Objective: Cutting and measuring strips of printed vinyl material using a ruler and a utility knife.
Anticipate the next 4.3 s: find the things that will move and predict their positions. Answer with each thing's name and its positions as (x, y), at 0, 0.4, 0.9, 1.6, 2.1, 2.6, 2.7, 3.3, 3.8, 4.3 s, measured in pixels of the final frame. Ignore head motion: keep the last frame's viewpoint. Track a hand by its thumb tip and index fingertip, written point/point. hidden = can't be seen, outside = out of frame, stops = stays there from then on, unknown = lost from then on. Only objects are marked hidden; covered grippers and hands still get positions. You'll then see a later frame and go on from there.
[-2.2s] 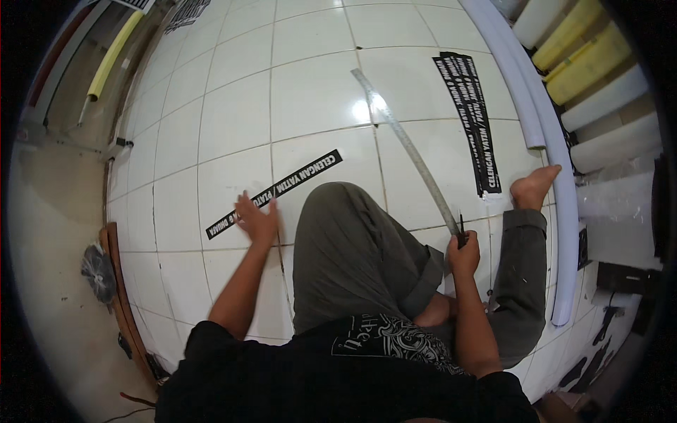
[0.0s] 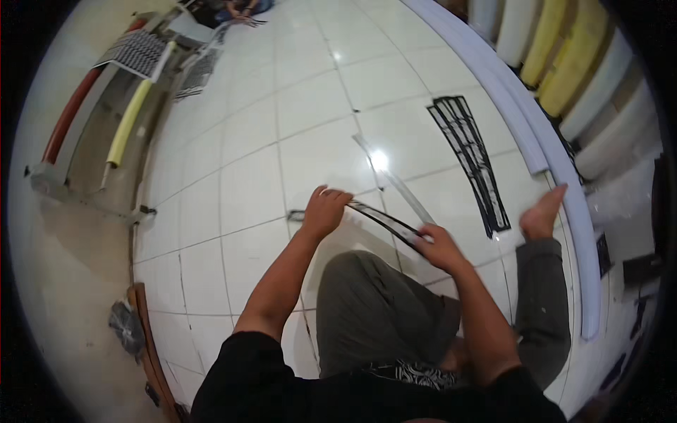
black printed vinyl strip: (376, 216) (473, 150) (466, 155) hidden hidden hidden hidden hidden hidden hidden
stack of black printed vinyl strips: (475, 161) (475, 161) (475, 161) (478, 150) (470, 145) (461, 164) (457, 168) (456, 171) (466, 178) (470, 178)
left hand: (340, 204)/(348, 198) (435, 84)/(443, 81) (468, 194)/(443, 178) (472, 198)/(461, 179) (477, 195)/(488, 175) (473, 218)/(480, 197) (470, 220)/(476, 199) (467, 223)/(472, 202) stops
right hand: (411, 240)/(413, 238) (503, 227)/(503, 220) (478, 210)/(502, 190) (483, 216)/(500, 205) (484, 216)/(491, 205) (491, 243)/(502, 220) (488, 245)/(500, 224) (487, 241)/(495, 228) (488, 243)/(493, 231) (490, 242)/(492, 233)

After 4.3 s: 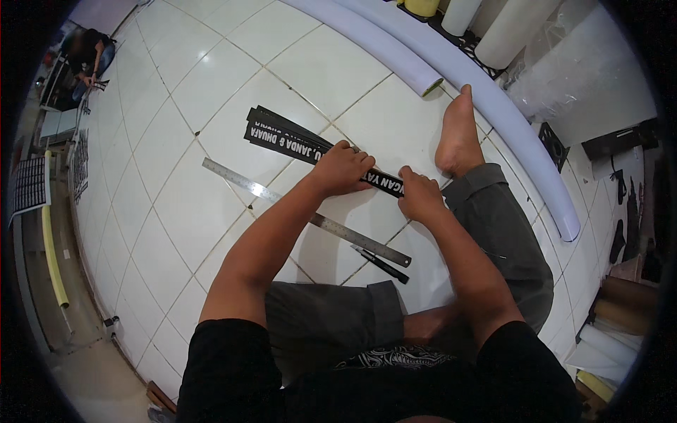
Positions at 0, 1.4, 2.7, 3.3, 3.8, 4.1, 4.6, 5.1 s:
stack of black printed vinyl strips: (330, 157) (315, 164) (309, 166) (310, 161) (312, 166) (293, 146) outside outside
left hand: (367, 188)/(364, 167) (248, 143)/(224, 100) (253, 139)/(237, 105) (247, 137)/(252, 129) (233, 152)/(235, 142) (224, 174)/(215, 157) (227, 261)/(275, 232) (150, 354)/(156, 353)
right hand: (407, 196)/(406, 185) (411, 191)/(419, 166) (414, 210)/(434, 171) (406, 200)/(402, 187) (420, 195)/(424, 191) (465, 179)/(448, 126) outside (414, 401)/(416, 386)

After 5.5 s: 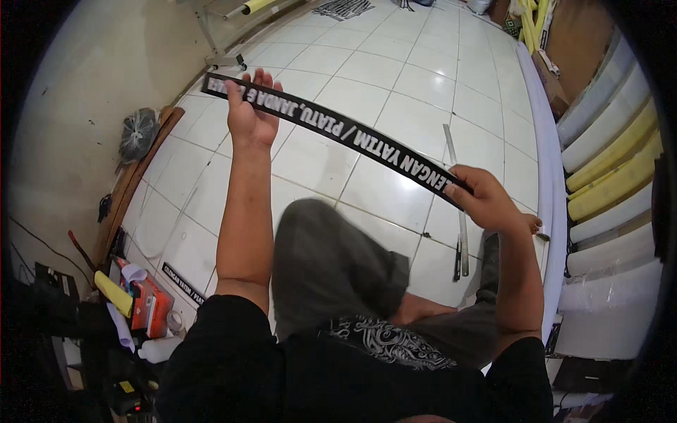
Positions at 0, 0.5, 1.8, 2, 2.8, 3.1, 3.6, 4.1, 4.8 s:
stack of black printed vinyl strips: (344, 131) (341, 194) (348, 209) stops
left hand: (222, 84)/(246, 74) (280, 186)/(279, 184) (273, 206)/(271, 194) stops
right hand: (447, 189)/(450, 195) (417, 219)/(418, 217) (421, 224)/(424, 214) (421, 227)/(422, 216) (408, 218)/(406, 214) (416, 215)/(416, 210) (407, 215)/(406, 215) (421, 207)/(419, 208) (424, 226)/(426, 205)

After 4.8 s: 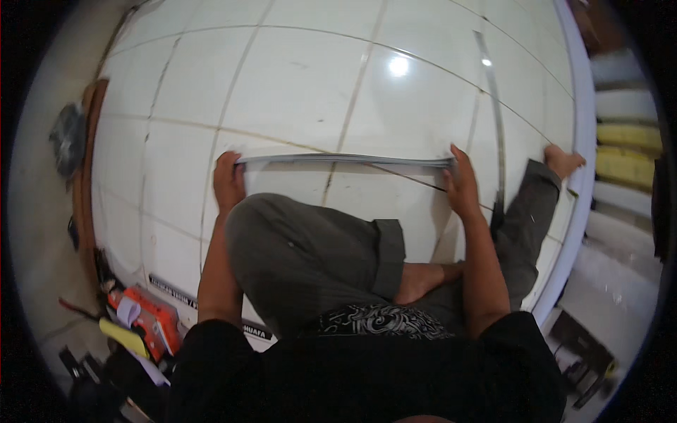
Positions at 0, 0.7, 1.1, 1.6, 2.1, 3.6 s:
stack of black printed vinyl strips: (344, 159) (208, 253) (208, 275) (199, 285) (214, 275) (223, 278)
left hand: (239, 166)/(237, 155) (160, 252)/(159, 247) (164, 254)/(162, 242) (215, 282)/(231, 278) (229, 279)/(231, 276) (178, 261)/(169, 267)
right hand: (448, 172)/(453, 146) (304, 260)/(301, 254) (246, 305)/(252, 307) (247, 311)/(253, 313) (311, 293)/(300, 262) (474, 203)/(461, 197)

